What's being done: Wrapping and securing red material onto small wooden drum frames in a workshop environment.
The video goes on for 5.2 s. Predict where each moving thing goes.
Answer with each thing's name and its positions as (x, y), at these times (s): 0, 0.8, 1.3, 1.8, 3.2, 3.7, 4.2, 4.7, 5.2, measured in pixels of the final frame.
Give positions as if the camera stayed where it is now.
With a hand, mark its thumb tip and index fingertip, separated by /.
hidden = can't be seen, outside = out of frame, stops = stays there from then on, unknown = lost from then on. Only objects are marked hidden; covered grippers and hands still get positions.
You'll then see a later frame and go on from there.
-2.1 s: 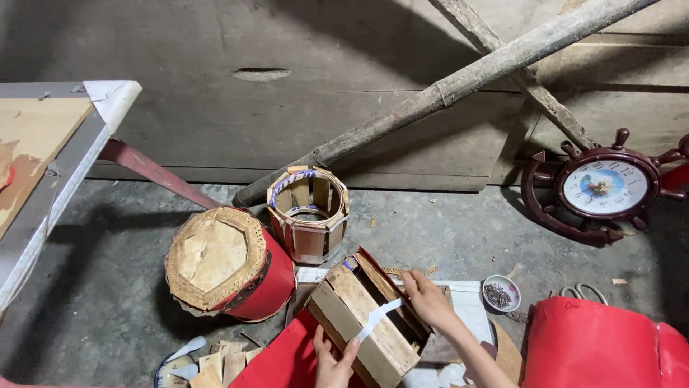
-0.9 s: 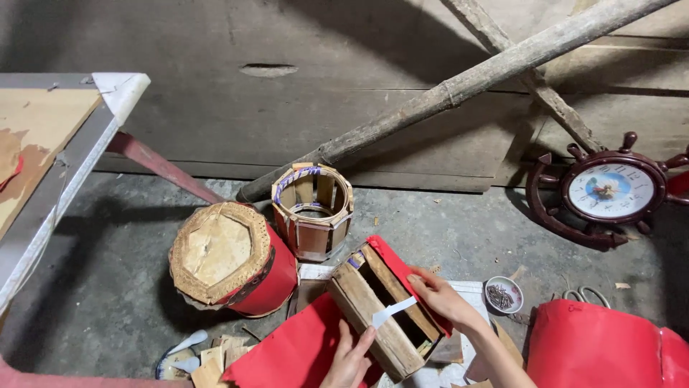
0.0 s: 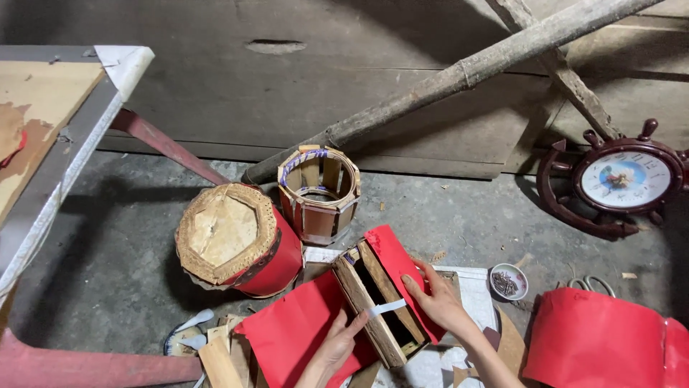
wooden slat drum frame with hide head: (383, 301) (390, 296) (394, 292) (385, 291) (365, 304) (355, 305) (362, 307) (364, 302) (372, 303)
red wrapping sheet: (299, 332) (300, 329) (298, 325) (296, 322) (299, 318) (359, 281) (371, 296) (374, 294) (383, 295)
left hand: (364, 315)/(341, 313) (369, 306)/(342, 305) (371, 297)/(349, 295) (356, 295)/(350, 291) (338, 306)/(330, 299) (358, 293)/(328, 304) (359, 291)/(327, 302) (360, 290)/(326, 304) (366, 293)/(332, 302)
right hand: (404, 278)/(410, 260) (415, 271)/(413, 265) (423, 267)/(423, 261) (414, 272)/(415, 262) (367, 297)/(398, 253) (351, 305)/(385, 260) (389, 274)/(392, 261) (398, 261)/(377, 282) (402, 264)/(382, 279)

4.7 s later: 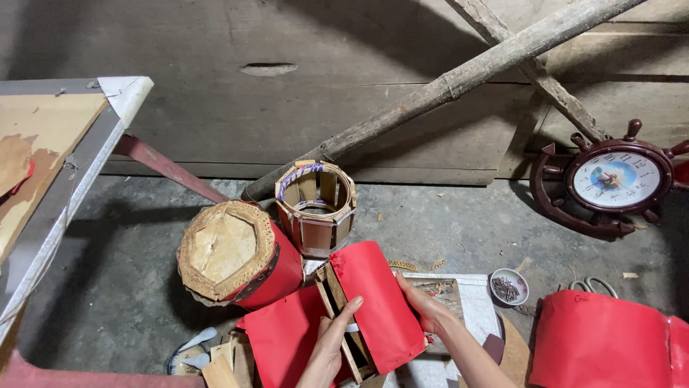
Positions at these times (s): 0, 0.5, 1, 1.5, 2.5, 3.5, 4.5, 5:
wooden slat drum frame with hide head: (364, 313) (372, 313) (377, 317) (378, 313) (374, 313) (363, 317) (355, 320) (355, 319)
red wrapping sheet: (374, 304) (382, 304) (382, 311) (379, 307) (372, 311) (360, 314) (353, 318) (353, 316)
left hand: (359, 299)/(327, 316) (365, 302)/(333, 314) (361, 311)/(332, 328) (352, 307)/(361, 301) (343, 312)/(324, 310) (329, 321)/(322, 309) (358, 333)/(311, 315) (361, 330)/(306, 316)
right hand: (396, 270)/(377, 292) (399, 272)/(381, 289) (402, 276)/(388, 288) (396, 274)/(391, 277) (385, 278)/(398, 277) (364, 290)/(393, 272) (363, 302)/(378, 275) (374, 280)/(380, 277)

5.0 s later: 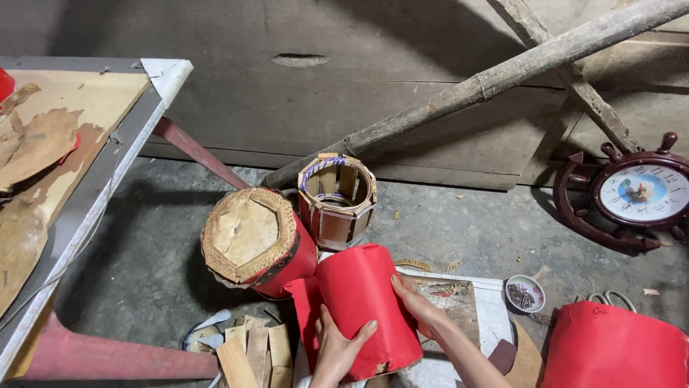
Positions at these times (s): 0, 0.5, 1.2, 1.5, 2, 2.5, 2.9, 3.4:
wooden slat drum frame with hide head: (368, 313) (369, 312) (374, 308) (386, 303) (377, 303) (370, 302) stops
red wrapping sheet: (366, 309) (367, 310) (373, 306) (385, 301) (377, 301) (370, 300) stops
left hand: (374, 323)/(319, 306) (368, 322)/(319, 306) (371, 314)/(327, 301) (378, 308)/(341, 291) (353, 297)/(330, 296) (346, 291)/(327, 291) (345, 290)/(326, 287) (347, 288)/(325, 279)
right hand: (390, 275)/(394, 273) (383, 251)/(376, 254) (395, 271)/(394, 272) (408, 270)/(409, 269) (394, 273)/(409, 272) (387, 275)/(403, 278) stops

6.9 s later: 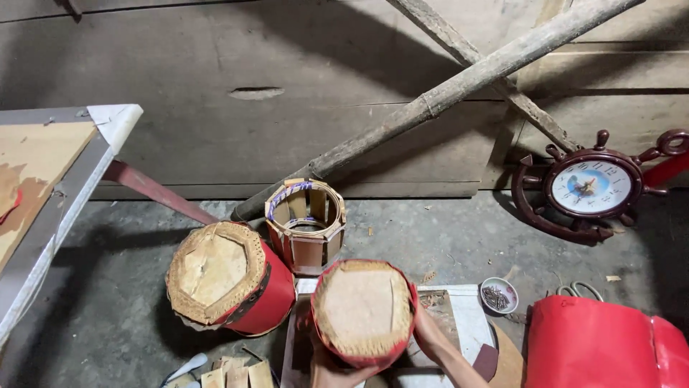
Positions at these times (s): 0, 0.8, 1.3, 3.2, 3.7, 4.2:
wooden slat drum frame with hide head: (364, 313) (368, 314) (369, 319) (412, 307) (377, 322) (379, 327)
red wrapping sheet: (364, 359) (369, 312) (369, 318) (392, 319) (380, 320) (381, 325)
left hand: (374, 366)/(319, 325) (339, 325)/(339, 320) (343, 334)/(340, 314) (391, 359)/(364, 270) (372, 321)/(359, 276) (375, 317)/(359, 284)
right hand: (415, 283)/(395, 285) (407, 288)/(391, 284) (405, 292)/(395, 293) (410, 305)/(396, 303) unknown

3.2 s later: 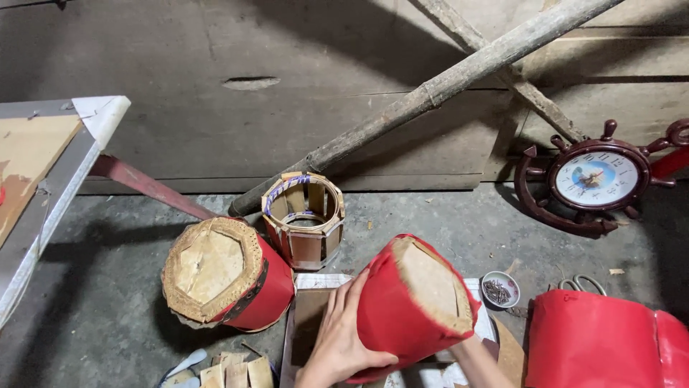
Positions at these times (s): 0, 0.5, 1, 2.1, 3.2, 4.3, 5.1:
wooden slat drum frame with hide head: (415, 304) (380, 321) (381, 324) (389, 335) stops
red wrapping sheet: (394, 317) (382, 319) (384, 322) (382, 335) (384, 347) (395, 334) (393, 335)
left hand: (394, 359)/(366, 268) (374, 320)/(361, 273) (377, 316)/(361, 281) (366, 295)/(369, 297) (356, 291)/(360, 295) (400, 349)/(365, 280) (398, 345)/(373, 278)

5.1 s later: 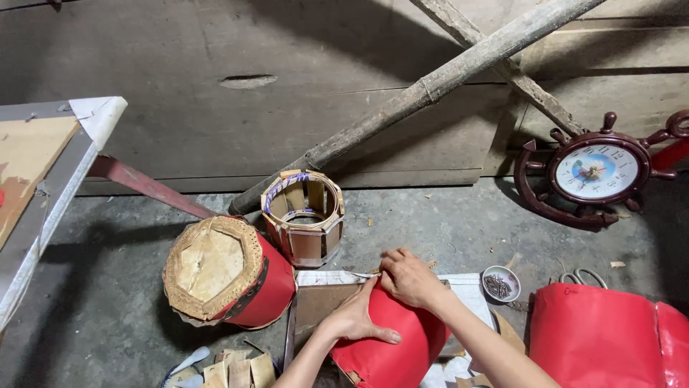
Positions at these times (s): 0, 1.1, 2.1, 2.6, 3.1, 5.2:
wooden slat drum frame with hide head: (392, 328) (396, 326) (385, 304) (378, 298) (379, 298) (375, 293)
red wrapping sheet: (396, 330) (400, 323) (383, 356) (376, 348) (377, 348) (374, 341)
left hand: (401, 339)/(375, 273) (403, 345)/(365, 277) (390, 347)/(345, 285) stops
right hand: (381, 274)/(381, 267) (472, 262)/(469, 249) (406, 352)/(434, 284) (425, 258)/(408, 241) (403, 255)/(386, 253) (419, 263)/(407, 251)

